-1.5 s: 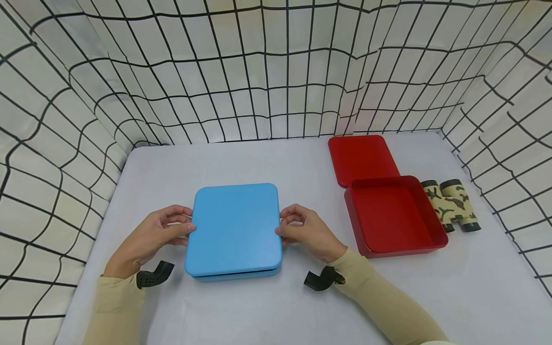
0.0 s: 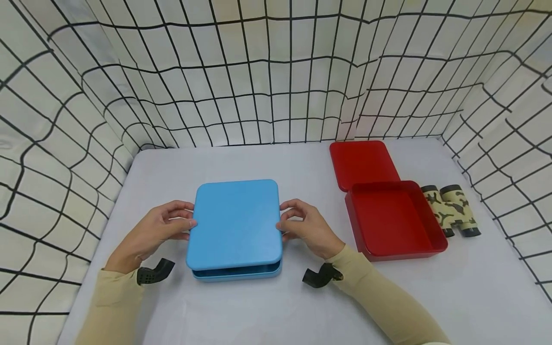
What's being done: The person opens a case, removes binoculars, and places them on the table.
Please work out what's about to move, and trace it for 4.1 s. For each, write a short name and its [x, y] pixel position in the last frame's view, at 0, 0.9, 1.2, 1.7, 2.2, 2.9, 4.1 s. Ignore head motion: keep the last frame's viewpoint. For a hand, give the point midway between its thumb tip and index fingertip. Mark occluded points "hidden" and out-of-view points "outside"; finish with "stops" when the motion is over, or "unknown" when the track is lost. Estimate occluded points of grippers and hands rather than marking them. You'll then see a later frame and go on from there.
blue square case lid: [235, 223] [236, 217] [235, 211] [234, 206] [235, 200] [232, 191] [235, 176]
left hand: [187, 214] [186, 208] [186, 203] [184, 198] [186, 193] [184, 186] [189, 169]
right hand: [268, 216] [267, 207] [267, 201] [266, 195] [265, 190] [262, 182] [264, 167]

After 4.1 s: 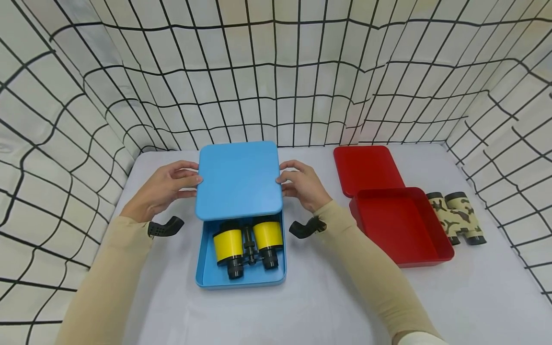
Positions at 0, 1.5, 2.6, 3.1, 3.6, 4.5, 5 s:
blue square case lid: [239, 180] [241, 167] [244, 164] [248, 165] [249, 167] [249, 170] [250, 172]
left hand: [193, 173] [198, 161] [204, 157] [208, 159] [209, 161] [211, 164] [211, 167]
right hand: [269, 172] [269, 161] [269, 160] [271, 162] [271, 163] [271, 165] [271, 168]

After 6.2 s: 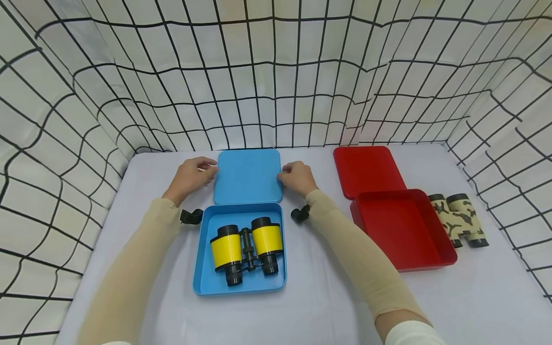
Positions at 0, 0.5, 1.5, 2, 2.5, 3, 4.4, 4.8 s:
left hand: [207, 167] [208, 174] [199, 195] [196, 205] [194, 215] [193, 222] stops
right hand: [271, 172] [274, 168] [262, 172] [256, 183] [247, 198] [240, 216] [233, 252] [234, 252]

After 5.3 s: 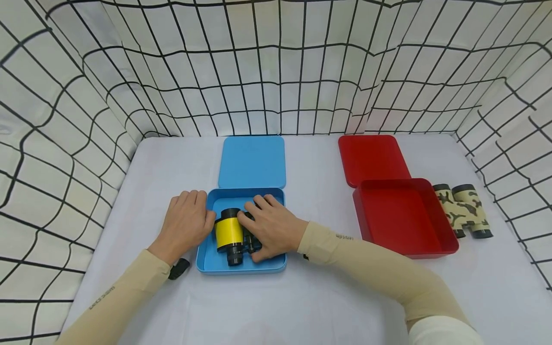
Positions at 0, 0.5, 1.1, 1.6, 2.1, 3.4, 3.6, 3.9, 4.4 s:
right hand: [235, 237] [233, 236] [233, 239] [232, 239] [232, 237] [230, 236] [229, 235] [228, 235] [224, 235]

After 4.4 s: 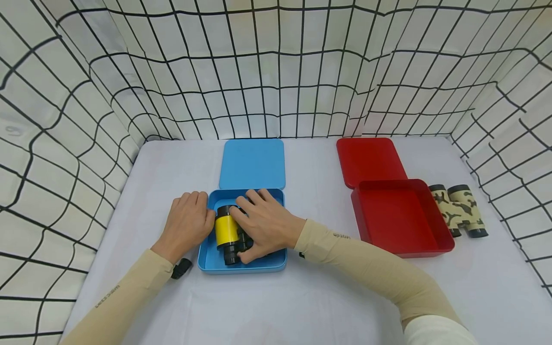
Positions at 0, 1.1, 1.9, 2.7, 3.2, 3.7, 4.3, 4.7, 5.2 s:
yellow and black binoculars: [247, 230] [250, 228] [251, 225] [255, 223] [260, 221] [267, 218] [275, 216] [282, 214] [292, 214]
right hand: [225, 234] [228, 231] [230, 227] [233, 225] [237, 222] [245, 219] [253, 216] [259, 215] [268, 215]

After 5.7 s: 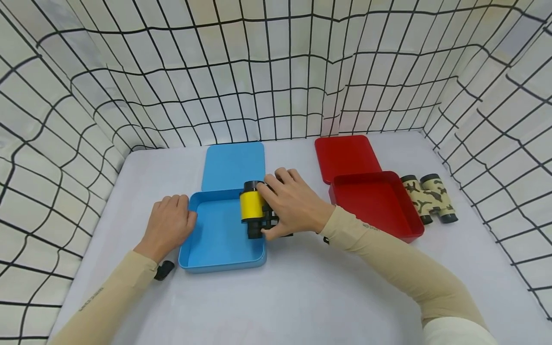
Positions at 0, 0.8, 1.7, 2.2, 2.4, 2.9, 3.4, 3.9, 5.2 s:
yellow and black binoculars: [273, 207] [283, 206] [292, 205] [298, 206] [298, 206] [296, 209] [294, 212] [295, 214] [296, 216]
right hand: [250, 210] [262, 207] [272, 207] [278, 207] [278, 208] [276, 211] [273, 213] [274, 216] [277, 218]

